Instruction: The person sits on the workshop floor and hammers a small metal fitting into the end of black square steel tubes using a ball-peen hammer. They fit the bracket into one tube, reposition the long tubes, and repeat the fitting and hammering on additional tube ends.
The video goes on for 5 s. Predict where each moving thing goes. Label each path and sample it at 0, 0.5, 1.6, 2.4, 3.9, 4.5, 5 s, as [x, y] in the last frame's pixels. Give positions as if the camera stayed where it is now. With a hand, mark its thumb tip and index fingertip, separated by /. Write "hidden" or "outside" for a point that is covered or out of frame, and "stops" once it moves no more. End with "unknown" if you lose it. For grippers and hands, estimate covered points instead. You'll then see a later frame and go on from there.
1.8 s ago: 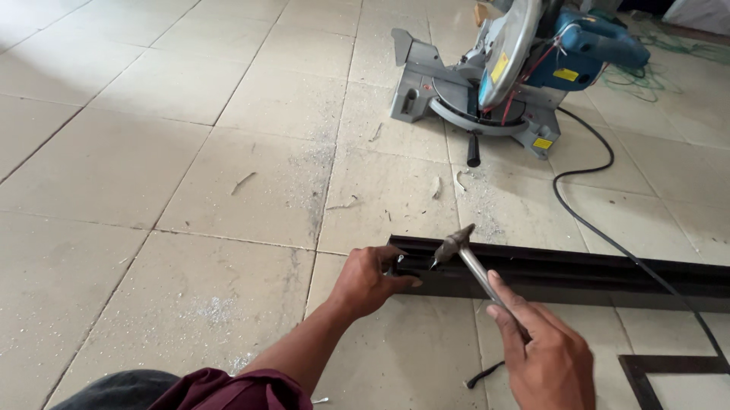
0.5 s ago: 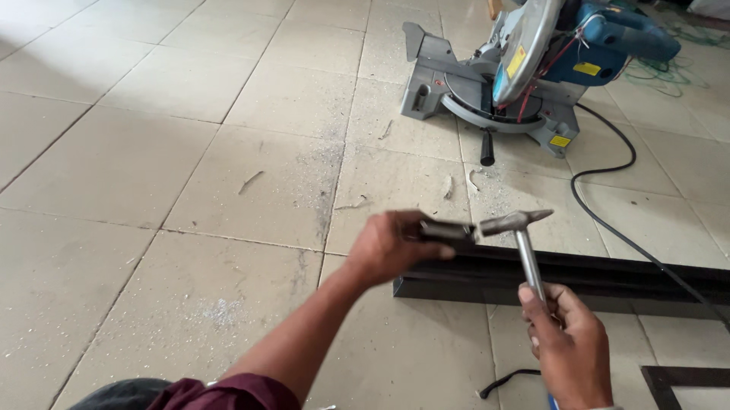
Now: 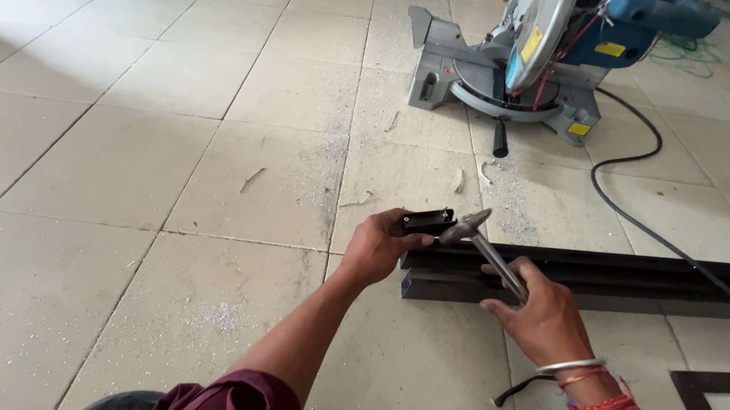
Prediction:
metal hammer: [489, 254] [486, 308] [499, 238] [491, 246] stops
small black metal bracket: [427, 221] [438, 229] [456, 270] [457, 273] [465, 271] stops
long black square tube: [576, 261] [576, 261] [591, 291] [575, 294] [566, 298] stops
long black square tube: [582, 292] [606, 335] [549, 350] stops
left hand: [430, 238]/[420, 227] [434, 247]/[428, 235] [449, 288]/[436, 272] [450, 291]/[439, 273] [446, 293]/[434, 269] stops
right hand: [479, 301]/[499, 270] [500, 342]/[513, 314] [477, 283]/[493, 248] [481, 286]/[508, 275] stops

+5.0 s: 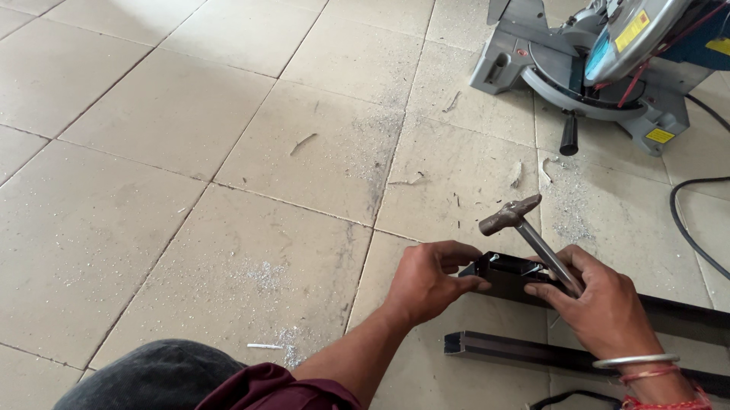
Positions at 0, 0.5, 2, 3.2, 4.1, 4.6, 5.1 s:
metal hammer: [541, 248] [540, 248] [537, 242] [535, 242] [595, 299] [638, 281] [623, 277]
long black square tube: [650, 314] [651, 314] [650, 312] [649, 313] [725, 319] [725, 321] [714, 318]
right hand: [527, 287]/[553, 277] [528, 286]/[553, 276] [519, 286]/[553, 270] [522, 288]/[552, 271] [608, 341]/[616, 298] [641, 338]/[656, 287] [629, 331]/[648, 281]

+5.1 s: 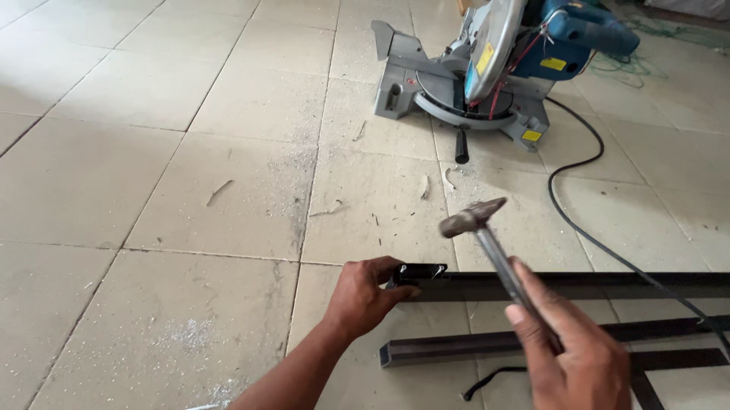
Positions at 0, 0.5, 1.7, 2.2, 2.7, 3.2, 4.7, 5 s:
long black square tube: [582, 285] [572, 285] [553, 290] [554, 288] [623, 293] [680, 303] [670, 286] [727, 287]
long black square tube: [610, 333] [610, 333] [610, 333] [610, 333] [621, 335] [677, 321] [665, 304] [723, 305]
black power cord: [569, 221] [569, 221] [569, 221] [569, 221] [569, 221] [569, 221] [578, 238] [533, 231]
left hand: [413, 292]/[403, 273] [414, 290]/[403, 273] [393, 311]/[400, 289] [393, 316]/[397, 297] [448, 382]/[426, 283] [421, 351]/[420, 305] [384, 330]/[377, 294] [437, 327]/[426, 284]
right hand: [516, 313]/[523, 267] [498, 298]/[505, 273] outside outside/[389, 409] [410, 400]/[402, 404] [425, 408]/outside [638, 363]/[642, 367] [606, 353]/[606, 326]

